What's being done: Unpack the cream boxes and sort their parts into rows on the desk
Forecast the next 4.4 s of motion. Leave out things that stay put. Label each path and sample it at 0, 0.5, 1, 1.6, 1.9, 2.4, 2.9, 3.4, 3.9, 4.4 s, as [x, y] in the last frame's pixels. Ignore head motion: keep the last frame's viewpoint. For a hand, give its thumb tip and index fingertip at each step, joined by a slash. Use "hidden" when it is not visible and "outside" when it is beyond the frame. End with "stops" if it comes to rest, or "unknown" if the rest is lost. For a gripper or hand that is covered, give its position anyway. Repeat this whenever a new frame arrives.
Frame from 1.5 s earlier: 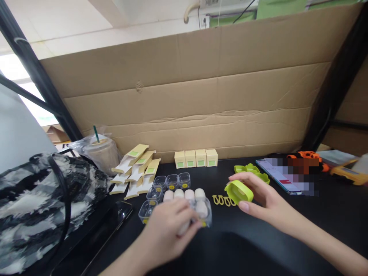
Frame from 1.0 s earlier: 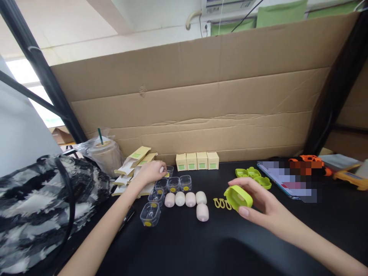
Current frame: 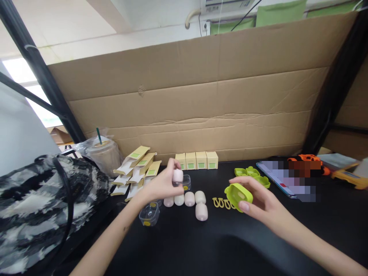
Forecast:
green plastic lid: [239, 197] [234, 206] [232, 210] [228, 217] [217, 221] [216, 215] [217, 221] [222, 237] [224, 244] [223, 244]
pale pink capsule: [178, 176] [187, 215] [190, 213] stops
yellow loop strap: hidden hidden hidden [238, 210] [235, 212] [229, 215] [227, 220] [231, 234] [232, 239] [233, 245]
left hand: [178, 183]/[180, 170] [185, 226]/[188, 214] [188, 222]/[187, 220] [220, 219]/[219, 221] [220, 225]/[226, 215] [214, 215]/[223, 217] [219, 225]/[221, 223] [222, 242]/[219, 240] [230, 251]/[221, 239] [230, 251]/[225, 240]
right hand: [235, 201]/[230, 185] [230, 216]/[225, 195] [229, 219]/[224, 197] [229, 230]/[228, 205] [228, 239]/[221, 217] [228, 219]/[225, 214] [224, 225]/[224, 223] [223, 242]/[232, 236] [228, 256]/[236, 250] [230, 262]/[227, 243]

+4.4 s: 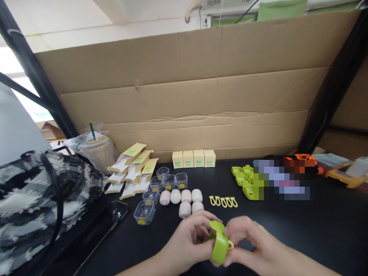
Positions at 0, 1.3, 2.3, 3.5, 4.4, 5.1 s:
green plastic lid: [219, 243] [272, 210] [278, 179] [270, 191] stops
yellow loop strap: [230, 245] [216, 188] [240, 201] stops
cream box with green label: [210, 158] [210, 158] [210, 158] [210, 158] [215, 171] [213, 213]
left hand: [226, 251]/[221, 239] [214, 185]/[213, 186] [242, 200]/[239, 195] outside [209, 203]/[209, 183] [206, 225]/[217, 197]
right hand: [226, 261]/[224, 243] [257, 217]/[265, 192] [267, 177]/[272, 175] [235, 164]/[238, 160] [219, 178]/[212, 160] [230, 217]/[217, 199]

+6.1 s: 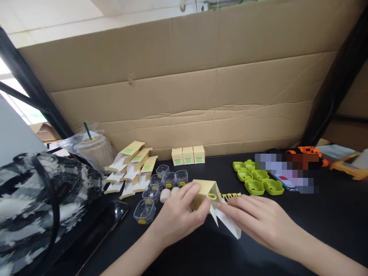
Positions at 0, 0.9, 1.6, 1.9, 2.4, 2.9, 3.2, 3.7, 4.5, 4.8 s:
cream box with green label: [207, 196] [207, 195] [188, 165] [197, 178] [211, 195] [211, 197] [211, 195] [206, 191] [212, 208] [210, 208]
green plastic lid: hidden [220, 205] [228, 202] [225, 213] [227, 228] stops
clear plastic cup: hidden hidden [227, 214] [225, 225] [226, 231] stops
yellow loop strap: [212, 196] [227, 213] [235, 194] [228, 205] hidden hidden hidden hidden hidden hidden
left hand: [200, 207]/[209, 202] [199, 208]/[213, 210] [185, 177]/[172, 164] [190, 178]/[188, 177] [208, 196]/[200, 192] [206, 195]/[198, 189] [204, 194]/[200, 191] [199, 187]/[208, 188] [210, 200]/[203, 186] [213, 202]/[202, 187]
right hand: [233, 214]/[219, 207] [236, 214]/[230, 215] [236, 194]/[239, 201] [229, 210]/[227, 207] [238, 223]/[223, 221] [243, 227]/[225, 229] [246, 229]/[225, 228] [243, 226]/[240, 244] [225, 231]/[220, 194] [222, 228]/[217, 198]

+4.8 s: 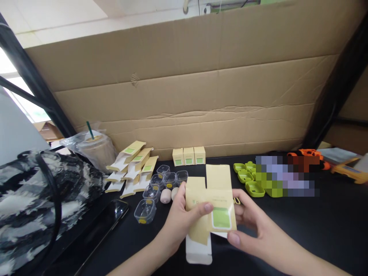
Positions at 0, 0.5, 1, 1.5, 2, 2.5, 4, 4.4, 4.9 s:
cream box with green label: [210, 209] [211, 206] [221, 192] [159, 140] [145, 145] [153, 159] [150, 160] stops
green plastic lid: [228, 228] [228, 228] [228, 228] [226, 216] [226, 219] [227, 218] stops
left hand: [214, 202]/[203, 188] [209, 196]/[216, 197] [223, 250]/[207, 182] [151, 161]/[152, 153] [135, 162]/[139, 153] [148, 170]/[154, 164] [143, 168]/[139, 168] [142, 165]/[138, 159] [226, 245]/[227, 211]
right hand: [222, 228]/[217, 199] [223, 222]/[221, 187] [232, 190]/[234, 171] [238, 185]/[229, 173] [237, 186]/[227, 175] [239, 189]/[228, 176] [237, 190]/[228, 175] [234, 194]/[226, 190] [227, 225]/[222, 216]

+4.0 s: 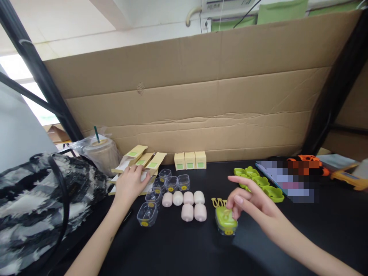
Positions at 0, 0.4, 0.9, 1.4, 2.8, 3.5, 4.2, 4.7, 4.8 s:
green plastic lid: [227, 219] [226, 217] [226, 219] [224, 230] [235, 194] [234, 197] [226, 215] [222, 225] [222, 226]
clear plastic cup: [227, 230] [227, 229] [226, 231] [222, 243] [180, 165] [175, 175] stops
pale pink capsule: hidden hidden hidden hidden [230, 201] [230, 204] [223, 225] [216, 231] [215, 230]
yellow loop strap: [228, 213] [228, 214] [225, 213] [226, 224] hidden hidden [229, 202] hidden hidden
left hand: [146, 172]/[142, 172] [146, 169]/[142, 163] [227, 248]/[228, 213] [227, 256]/[222, 214] [185, 167]/[185, 164] [182, 173]/[181, 167] [214, 208]/[235, 253] [226, 241]/[215, 222] [225, 239]/[213, 221]
right hand: [236, 193]/[229, 179] [234, 197]/[226, 194] [228, 229]/[223, 219] [222, 226]/[225, 229] [238, 186]/[238, 189] [237, 187]/[236, 193] [228, 202]/[227, 210] [226, 243]/[218, 222] [226, 245]/[220, 224]

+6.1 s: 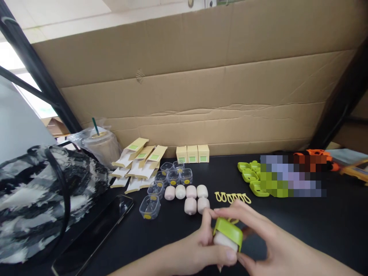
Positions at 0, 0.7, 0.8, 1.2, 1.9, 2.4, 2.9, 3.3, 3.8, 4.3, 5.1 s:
green plastic lid: [228, 232] [242, 202] [240, 206] [242, 212] [231, 216] [226, 225] [215, 226] [218, 233] [215, 226] [219, 231] [250, 207]
pale pink capsule: [225, 243] [178, 200] [172, 197] [177, 208] stops
yellow loop strap: [234, 222] [243, 201] [241, 205] [242, 210] [243, 211] [236, 220] [226, 229] [230, 230] [226, 226] [230, 230] [220, 180]
left hand: [236, 257]/[226, 213] [182, 210]/[185, 193] [175, 207]/[180, 191] [180, 216]/[182, 206] [182, 206]/[183, 196] [231, 224]/[229, 231] [223, 224]/[226, 224] [232, 238]/[229, 230] [227, 231]/[227, 230] [230, 236]/[223, 232] [219, 179]/[220, 178]
right hand: [241, 255]/[214, 216] [240, 214]/[237, 186] [238, 218]/[234, 189] [241, 226]/[236, 194] [233, 232]/[225, 200] [229, 244]/[220, 211] [231, 232]/[230, 232] [225, 234]/[232, 238] [225, 229]/[229, 241] [228, 249]/[217, 219] [254, 218]/[248, 204]

